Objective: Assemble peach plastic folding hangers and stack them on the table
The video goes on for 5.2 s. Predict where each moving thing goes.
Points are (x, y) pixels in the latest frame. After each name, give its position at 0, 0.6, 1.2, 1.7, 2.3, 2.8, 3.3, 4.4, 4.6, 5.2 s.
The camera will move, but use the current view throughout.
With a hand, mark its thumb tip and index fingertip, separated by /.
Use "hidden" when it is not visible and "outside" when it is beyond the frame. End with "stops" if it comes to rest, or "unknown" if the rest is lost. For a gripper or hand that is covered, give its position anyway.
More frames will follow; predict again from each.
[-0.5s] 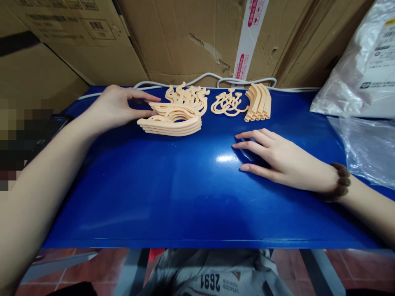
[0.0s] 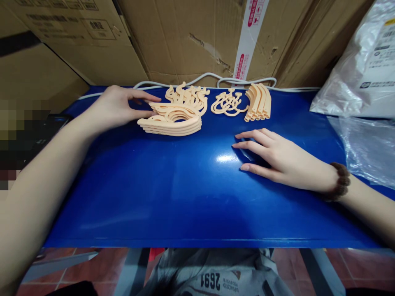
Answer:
peach plastic hanger hook: (233, 107) (233, 107) (233, 107) (233, 107) (233, 107) (229, 108) (233, 116) (226, 135) stops
left hand: (160, 110)/(158, 100) (162, 111)/(161, 102) (152, 103)/(152, 92) (221, 162)/(234, 149) (220, 167)/(230, 153) (219, 167)/(230, 154) (230, 122)/(228, 136) (229, 136)/(218, 154) stops
right hand: (244, 169)/(234, 148) (244, 169)/(233, 149) (243, 169)/(233, 148) (243, 168)/(234, 149) (235, 118)/(234, 117) (226, 106)/(230, 110) (238, 130)/(238, 130) (264, 98)/(274, 95) (266, 97)/(273, 94) (268, 97)/(273, 92)

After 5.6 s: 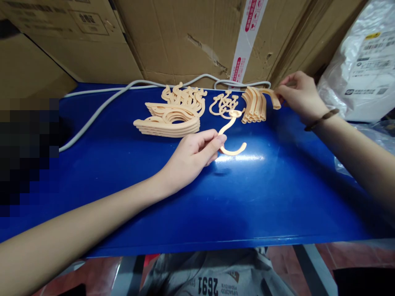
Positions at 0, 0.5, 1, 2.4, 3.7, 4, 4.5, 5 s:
peach plastic hanger hook: (227, 133) (226, 130) (235, 154) (252, 125) (249, 131) stops
curved peach hanger arm: (270, 95) (230, 121) (230, 121) (223, 149) (206, 156) (202, 157) (204, 158) (207, 158)
left hand: (227, 137)/(218, 154) (225, 133)/(219, 150) (238, 151)/(225, 167) (235, 168)/(225, 158) (222, 155)/(219, 149) (223, 156)/(215, 155) (226, 156)/(221, 154) (228, 159)/(225, 157)
right hand: (275, 94)/(282, 85) (269, 110)/(273, 107) (242, 144)/(238, 139) (241, 138)/(244, 148) (242, 139)/(246, 135) (244, 136)/(246, 125) (244, 139)/(238, 121) (246, 140)/(237, 122)

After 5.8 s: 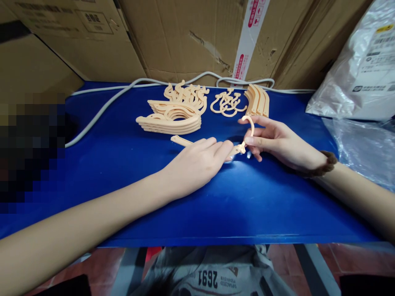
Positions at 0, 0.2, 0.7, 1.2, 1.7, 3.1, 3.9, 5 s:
left hand: (231, 156)/(226, 155) (229, 155)/(226, 154) (229, 155)/(222, 155) (227, 146)/(220, 146) (226, 151)/(223, 152) (230, 157)/(226, 156) (226, 156)/(221, 157) (229, 157)/(220, 155)
right hand: (245, 141)/(237, 122) (244, 141)/(236, 123) (246, 141)/(242, 122) (239, 149)/(232, 128) (245, 137)/(244, 123) (244, 142)/(246, 128) (244, 140)/(242, 123) (243, 140)/(238, 114)

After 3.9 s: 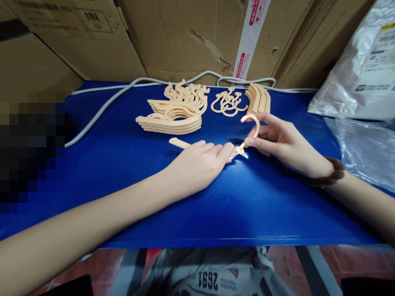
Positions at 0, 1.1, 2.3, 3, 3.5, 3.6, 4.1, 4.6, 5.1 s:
peach plastic hanger hook: (254, 131) (254, 131) (225, 128) (233, 127) (235, 128) (235, 128) (235, 129) (231, 127) (224, 121)
curved peach hanger arm: (205, 152) (204, 149) (207, 170) (206, 171) (206, 171) (206, 171) (206, 172) (204, 170) (200, 162)
curved peach hanger arm: (268, 98) (268, 98) (268, 98) (268, 98) (270, 99) (270, 99) (275, 100) (312, 75) (261, 128)
left hand: (227, 156)/(221, 158) (230, 158)/(221, 156) (238, 151)/(232, 160) (235, 150)/(243, 154) (236, 150)/(243, 153) (236, 150)/(243, 153) (236, 150)/(242, 156) (233, 149)/(239, 151) (226, 141)/(232, 140)
right hand: (245, 141)/(243, 123) (245, 141)/(239, 114) (272, 100)/(274, 100) (264, 110)/(272, 103) (266, 107)/(273, 101) (266, 107)/(273, 101) (269, 108)/(274, 101) (286, 98)/(298, 74) (258, 127)/(243, 127)

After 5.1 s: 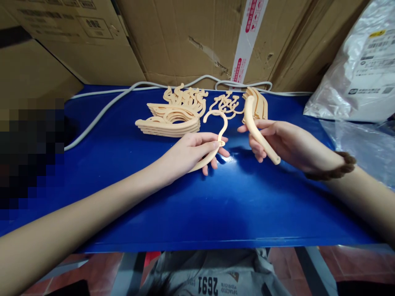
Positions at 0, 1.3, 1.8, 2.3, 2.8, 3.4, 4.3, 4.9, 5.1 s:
peach plastic hanger hook: (222, 124) (221, 122) (226, 120) (228, 126) (227, 130) (226, 129) (234, 136) stops
curved peach hanger arm: (255, 132) (252, 151) (253, 153) (252, 152) (251, 155) (250, 159) (250, 164) stops
left hand: (224, 143)/(230, 143) (225, 141)/(229, 144) (226, 140)/(232, 140) (228, 145)/(233, 146) (226, 149)/(232, 152) (224, 149)/(232, 151) (226, 156)/(231, 163) stops
right hand: (255, 130)/(240, 129) (244, 157)/(237, 154) (240, 158)/(236, 155) (240, 157)/(235, 153) (240, 162)/(233, 158) (238, 164)/(229, 164) (241, 171)/(233, 171) stops

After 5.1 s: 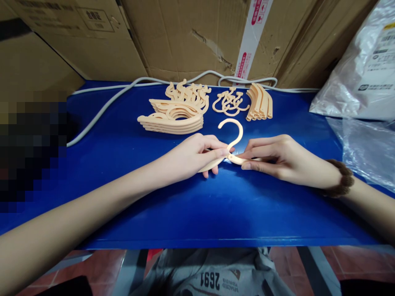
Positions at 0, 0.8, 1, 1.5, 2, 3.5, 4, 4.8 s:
peach plastic hanger hook: (237, 132) (240, 137) (244, 140) (242, 135) (240, 137) (242, 144) (243, 143) (244, 137)
curved peach hanger arm: (204, 168) (204, 169) (193, 170) (190, 166) (191, 164) (240, 157) stops
curved peach hanger arm: (257, 161) (257, 163) (257, 163) (257, 140) (249, 132) (243, 133) (245, 133) (247, 132)
left hand: (232, 152)/(234, 161) (235, 159)/(231, 167) (232, 170)/(224, 165) (226, 162)/(219, 161) (228, 164)/(218, 161) (229, 157)/(223, 153) (228, 156)/(228, 150) (208, 83)/(196, 84)
right hand: (245, 167)/(238, 169) (245, 170)/(240, 171) (246, 171)/(245, 171) (249, 154)/(253, 127) (248, 156)/(242, 145) (260, 143)/(249, 141) (260, 140)/(251, 139) (239, 163)/(232, 154)

